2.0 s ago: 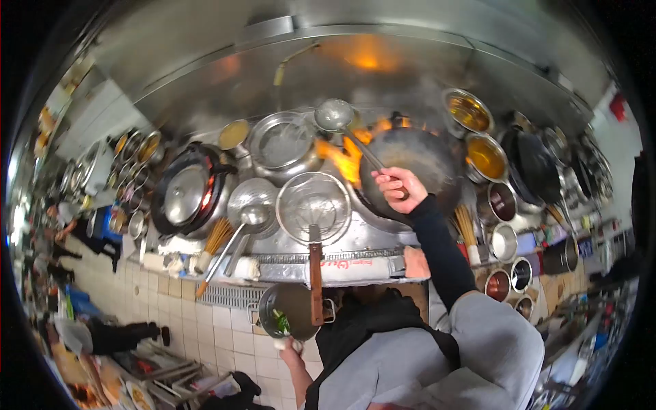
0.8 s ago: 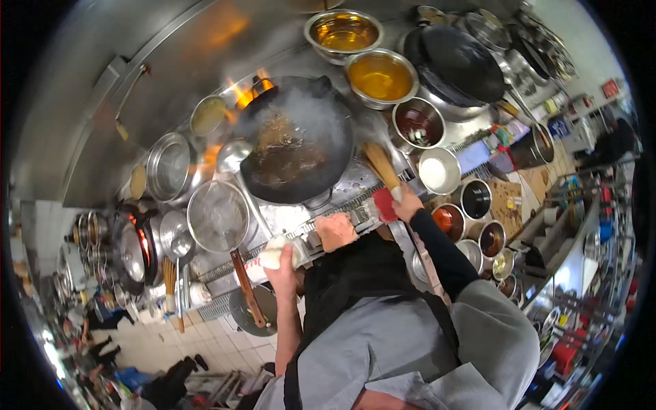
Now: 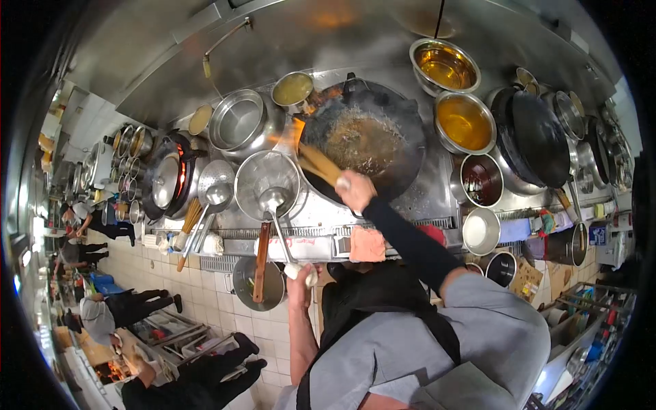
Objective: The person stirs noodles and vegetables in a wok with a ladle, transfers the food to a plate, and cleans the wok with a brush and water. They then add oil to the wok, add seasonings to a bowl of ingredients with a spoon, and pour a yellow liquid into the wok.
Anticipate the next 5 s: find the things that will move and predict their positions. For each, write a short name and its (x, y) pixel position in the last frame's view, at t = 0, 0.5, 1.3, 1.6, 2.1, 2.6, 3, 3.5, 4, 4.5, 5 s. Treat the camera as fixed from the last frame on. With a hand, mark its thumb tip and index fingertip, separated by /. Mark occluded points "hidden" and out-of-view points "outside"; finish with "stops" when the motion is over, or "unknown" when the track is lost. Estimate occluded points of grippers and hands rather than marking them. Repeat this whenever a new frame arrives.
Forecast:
bamboo wok brush: (326, 169) (341, 175) (338, 179) (331, 154) (347, 165) (355, 167) (337, 140) (374, 126) (362, 123) (355, 124) (326, 141)
wadded white cloth: (300, 273) (344, 234) (338, 210) (346, 209) (297, 272) (263, 278) (262, 278) (263, 274) (287, 266) (354, 228) (322, 205)
left hand: (309, 266)/(311, 264) (329, 216)/(350, 224) (350, 207)/(349, 207) (354, 203)/(358, 211) (304, 264)/(307, 271) (268, 273)/(269, 273) (267, 275)/(268, 275) (270, 270)/(271, 271) (293, 261)/(296, 263) (342, 210)/(354, 217) (331, 198)/(332, 205)
right hand: (339, 186)/(343, 179) (356, 180)/(356, 175) (354, 192)/(356, 186) (344, 175)/(348, 168) (357, 190)/(360, 180) (366, 192)/(366, 182) (340, 162)/(345, 161) (382, 150)/(385, 144) (375, 135)/(378, 133) (360, 142)/(360, 136) (341, 160)/(346, 151)

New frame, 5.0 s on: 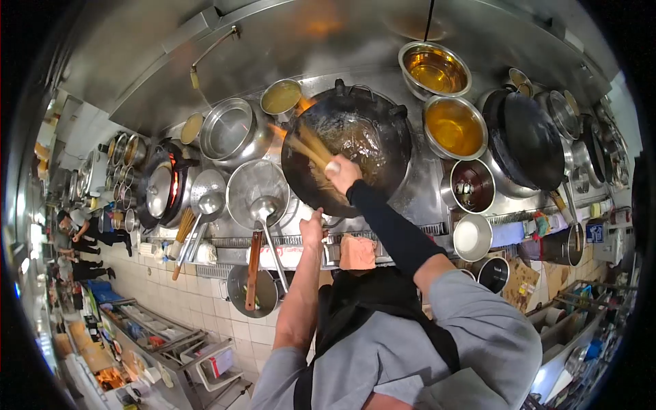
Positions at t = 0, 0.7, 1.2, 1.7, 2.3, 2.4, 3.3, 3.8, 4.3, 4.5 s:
bamboo wok brush: (314, 151) (320, 135) (309, 153) (310, 169) (312, 179) (323, 141) (316, 137) (335, 133) (348, 131) (337, 178)
wadded white cloth: (311, 215) (295, 258) (288, 253) (289, 244) (277, 252) (277, 247) (284, 259) (278, 269) (271, 279) (269, 279)
left hand: (319, 208)/(320, 215) (284, 246)/(297, 249) (301, 251)/(279, 238) (294, 239)/(289, 221) (278, 251)/(269, 236) (278, 253)/(275, 235) (298, 261)/(288, 250) (291, 272)/(282, 263) (282, 282)/(271, 272) (280, 281)/(268, 272)
right hand: (328, 170)/(333, 160) (327, 159)/(333, 154) (321, 174)/(327, 169) (323, 183)/(328, 175) (331, 195)/(335, 185) (334, 160)/(340, 154) (327, 159)/(332, 154) (344, 151)/(348, 146) (360, 149)/(365, 149) (354, 201)/(354, 192)

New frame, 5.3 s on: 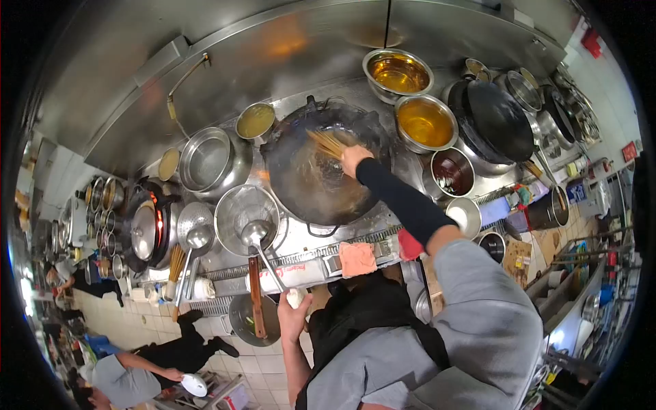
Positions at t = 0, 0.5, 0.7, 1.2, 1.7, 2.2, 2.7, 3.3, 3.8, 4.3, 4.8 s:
large black wok: (328, 166) (328, 166) (328, 166) (328, 166) (328, 166) (328, 166) (328, 166) (328, 166) (331, 169) (330, 195) (352, 177)
bamboo wok brush: (330, 145) (315, 147) (332, 188) (329, 177) (312, 183) (346, 199) (336, 191) (337, 209) (415, 223) (423, 228) (404, 218)
wadded white cloth: (295, 297) (297, 300) (297, 298) (288, 306) (267, 311) (257, 323) (257, 320) (286, 268) (315, 233) (309, 258) (330, 236)
left hand: (310, 297)/(297, 292) (312, 298)/(298, 295) (311, 295)/(297, 291) (303, 304)/(289, 299) (280, 311)/(269, 304) (264, 322)/(261, 315) (266, 316)/(263, 310) (276, 255)/(294, 256) (325, 227)/(326, 229) (323, 258)/(320, 260) (345, 238)/(333, 234)
right hand: (347, 163)/(348, 161) (331, 157)/(332, 155) (356, 202)/(355, 196) (347, 188)/(345, 185) (315, 209)/(318, 204) (362, 219)/(364, 214) (353, 213)/(352, 208) (361, 228)/(360, 224) (427, 244)/(430, 234) (441, 243)/(438, 236) (418, 220)/(414, 224)

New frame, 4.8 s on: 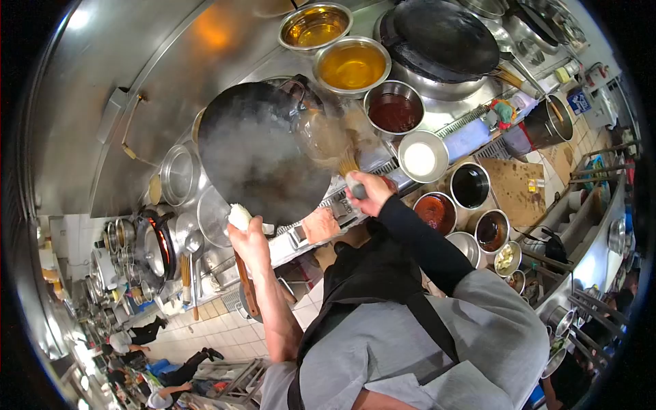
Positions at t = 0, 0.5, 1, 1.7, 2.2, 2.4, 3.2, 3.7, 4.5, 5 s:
long steel ladle: (235, 251) (235, 251) (235, 251) (235, 251) (235, 251) (235, 251) (240, 255) (184, 193) (189, 172) (258, 147)
bamboo wok brush: (350, 172) (341, 170) (363, 162) (354, 166) stops
wadded white cloth: (242, 218) (261, 237) (267, 217) (266, 309) (254, 321) (257, 315) (235, 324) (223, 321) (271, 339) (294, 342)
left hand: (255, 217)/(247, 216) (273, 228)/(259, 230) (276, 210)/(279, 212) (267, 303)/(274, 305) (252, 314)/(260, 315) (256, 309)/(263, 311) (240, 320)/(231, 314) (226, 314)/(215, 313) (273, 333)/(272, 335) (299, 339)/(299, 339)
right hand: (353, 173)/(352, 178) (341, 165)/(338, 170) (374, 202)/(372, 180) (317, 217)/(319, 215) (316, 213)/(312, 209) (311, 233)/(308, 227) (268, 284)/(272, 281) (203, 219)/(207, 212) (188, 193)/(186, 201) (266, 197)/(269, 186)

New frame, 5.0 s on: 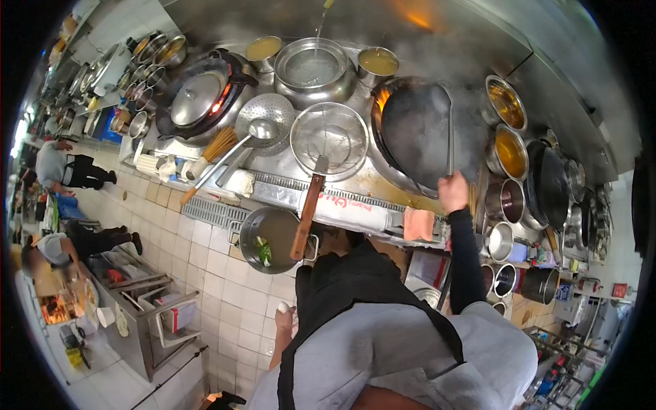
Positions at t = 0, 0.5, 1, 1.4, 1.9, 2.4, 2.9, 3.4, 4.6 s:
long steel ladle: (451, 138) (327, 82) (327, 118) (326, 79) (363, 83) (445, 136) (344, 187) (332, 191) (332, 191)
bamboo wok brush: (473, 200) (473, 200) (473, 200) (473, 200) (473, 200) (473, 200) (473, 200) (470, 212) (488, 219)
wadded white cloth: (284, 307) (280, 309) (273, 310) (268, 311) (296, 330) (271, 296) (284, 308) hidden (419, 259)
left hand: (295, 308)/(290, 307) (290, 304)/(285, 306) (303, 326)/(298, 326) (277, 305)/(269, 304) (306, 329)/(302, 330) (282, 296)/(277, 298) (296, 307)/(292, 307) (299, 318)/(293, 319) (416, 263)/(420, 249)
right hand: (441, 179)/(448, 174) (317, 102)/(318, 104) (339, 156)/(332, 155) (311, 103)/(314, 105) (384, 106)/(369, 103) (437, 188)/(437, 184) (344, 243)/(350, 241) (464, 237)/(474, 236) (503, 246)/(491, 232)

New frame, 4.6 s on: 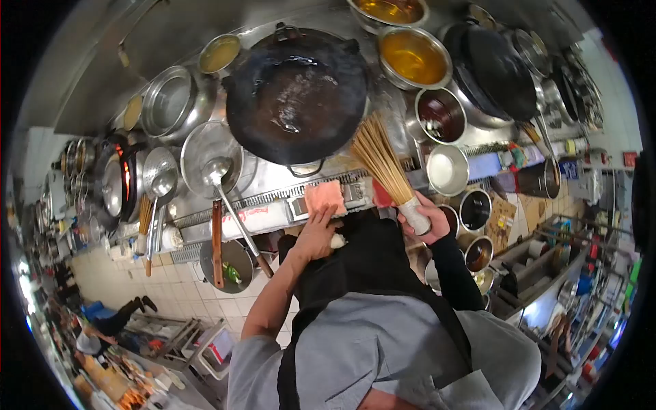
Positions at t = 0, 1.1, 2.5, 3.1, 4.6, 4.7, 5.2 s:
bamboo wok brush: (387, 171) (254, 130) (289, 130) (260, 81) (275, 88) (282, 120) (283, 124)
wadded white cloth: (336, 241) (295, 183) (271, 247) (272, 249) (276, 233) (279, 220) (337, 179)
left hand: (333, 247)/(333, 229) (276, 170)/(300, 175) (272, 237)/(279, 240) (273, 239)/(281, 244) (285, 227)/(286, 225) (294, 218)/(287, 213) (340, 190)/(326, 167)
right hand: (418, 204)/(401, 185) (274, 145)/(273, 134) (308, 149)/(311, 144) (272, 100)/(279, 98) (292, 102)/(295, 101) (292, 139)/(292, 137) (304, 140)/(296, 125)

